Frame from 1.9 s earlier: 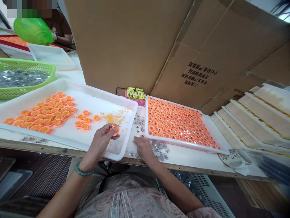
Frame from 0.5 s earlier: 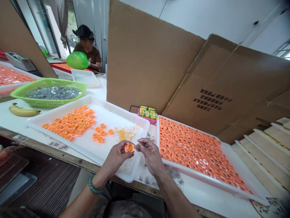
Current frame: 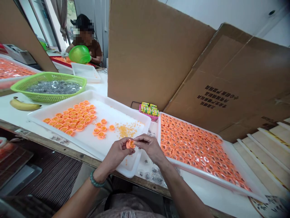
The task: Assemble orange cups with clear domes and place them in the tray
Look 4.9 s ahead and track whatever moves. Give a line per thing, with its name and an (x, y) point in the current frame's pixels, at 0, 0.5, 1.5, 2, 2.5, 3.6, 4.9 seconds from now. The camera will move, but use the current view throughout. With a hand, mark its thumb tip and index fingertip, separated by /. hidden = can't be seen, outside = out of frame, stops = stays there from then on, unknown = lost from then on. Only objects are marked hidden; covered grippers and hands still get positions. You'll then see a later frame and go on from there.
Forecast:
orange cup: (130, 144) (130, 147) (191, 132) hidden hidden hidden hidden
orange cup: (111, 128) (111, 128) (111, 128) (111, 128) (111, 128) (120, 128) (127, 137)
clear plastic dome: (132, 143) (131, 146) (191, 131) hidden hidden hidden hidden
right hand: (135, 143)/(134, 141) (132, 144)/(133, 144) (191, 129)/(190, 131) (200, 133)/(200, 134) (199, 128)/(197, 127) (118, 132)/(119, 128) (127, 139)/(127, 135)

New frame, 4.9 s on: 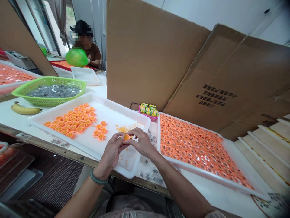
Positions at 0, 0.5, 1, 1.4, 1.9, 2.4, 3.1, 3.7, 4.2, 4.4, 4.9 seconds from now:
orange cup: (126, 137) (133, 144) (130, 143) (132, 146) (129, 143) (129, 142) (130, 142) (130, 143) (130, 142) (130, 142) (128, 140)
clear plastic dome: hidden hidden hidden (147, 150) (140, 143) (140, 141) (139, 144) (135, 140) (137, 138) (133, 140) (130, 148)
left hand: (126, 135)/(125, 134) (136, 143)/(135, 139) (134, 142)/(131, 139) (134, 141)/(132, 140) (132, 138)/(132, 138) (130, 138)/(129, 139) (131, 138)/(129, 139) (132, 138)/(131, 139) (132, 138)/(130, 139) (131, 138)/(129, 139) (128, 136)/(126, 137)
right hand: (127, 139)/(127, 135) (145, 150)/(143, 149) (149, 160)/(145, 158) (148, 151)/(147, 144) (141, 143)/(140, 137) (140, 142)/(139, 138) (139, 145)/(141, 142) (136, 143)/(135, 138) (138, 139)/(138, 134) (133, 143)/(132, 139) (130, 149)/(129, 146)

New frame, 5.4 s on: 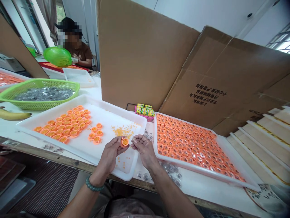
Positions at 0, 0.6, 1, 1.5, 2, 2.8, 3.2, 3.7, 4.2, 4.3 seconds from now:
orange cup: (125, 142) (125, 142) (125, 142) (126, 142) (126, 142) (125, 143) (127, 143) (127, 144) (127, 146) (127, 147)
clear plastic dome: (132, 142) (131, 140) (131, 140) (131, 141) (134, 142) (134, 142) (134, 141) (128, 142) (128, 145) (128, 146)
left hand: (123, 138)/(125, 138) (125, 139)/(126, 139) (125, 139)/(126, 139) (125, 139)/(126, 139) (125, 139)/(126, 139) (126, 140)/(127, 139) (126, 141)/(127, 139) (128, 140)/(129, 139) (128, 142)/(130, 141) (129, 143)/(130, 141)
right hand: (134, 139)/(134, 137) (132, 139)/(134, 138) (132, 138)/(134, 139) (135, 140)/(135, 137) (136, 140)/(136, 137) (137, 142)/(133, 139) (136, 141)/(135, 138) (128, 141)/(129, 141) stops

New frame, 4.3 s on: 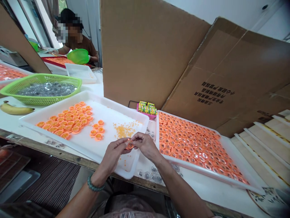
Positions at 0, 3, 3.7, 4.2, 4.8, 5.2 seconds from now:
right hand: (130, 142)/(131, 141) (177, 177)/(171, 169) (171, 172)/(168, 171) (170, 171)/(168, 168) (170, 171)/(168, 170) (171, 172)/(169, 170)

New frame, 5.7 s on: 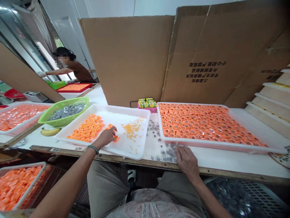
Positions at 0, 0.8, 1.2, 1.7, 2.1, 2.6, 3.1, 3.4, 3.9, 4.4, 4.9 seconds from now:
orange cup: (116, 138) (119, 137) (119, 128) (122, 130) (124, 130) (122, 128) (123, 130) (123, 130) (122, 129) stops
clear plastic dome: hidden hidden hidden hidden hidden hidden (153, 146) (144, 136) (127, 129) (126, 126) (125, 128)
left hand: (114, 139)/(117, 132) (109, 127)/(108, 125) (117, 126)/(119, 124) (121, 128)/(122, 127) (125, 127)/(124, 127) (122, 126)/(121, 126) (124, 126)/(123, 127) (125, 127)/(125, 127) (120, 125)/(124, 125) stops
right hand: (178, 150)/(176, 149) (118, 140)/(118, 136) (120, 130)/(116, 124) (141, 128)/(136, 123) (151, 152)/(150, 150) (153, 154)/(153, 154) (155, 149)/(154, 150) (144, 136)/(148, 135) (128, 127)/(128, 123) (126, 127)/(126, 124) (124, 128)/(126, 127)

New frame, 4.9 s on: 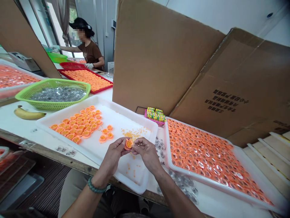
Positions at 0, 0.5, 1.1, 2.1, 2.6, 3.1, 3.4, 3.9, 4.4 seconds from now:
orange cup: (129, 144) (128, 143) (129, 144) (175, 143) hidden hidden hidden hidden hidden
orange cup: (110, 136) (110, 136) (110, 136) (110, 136) (110, 136) (110, 136) (110, 136) (110, 136) (131, 140)
clear plastic dome: (134, 145) (135, 147) (129, 143) (175, 142) hidden hidden hidden hidden hidden
right hand: (133, 145)/(134, 144) (137, 145)/(137, 143) (130, 142)/(128, 139) (177, 142)/(175, 142) unknown

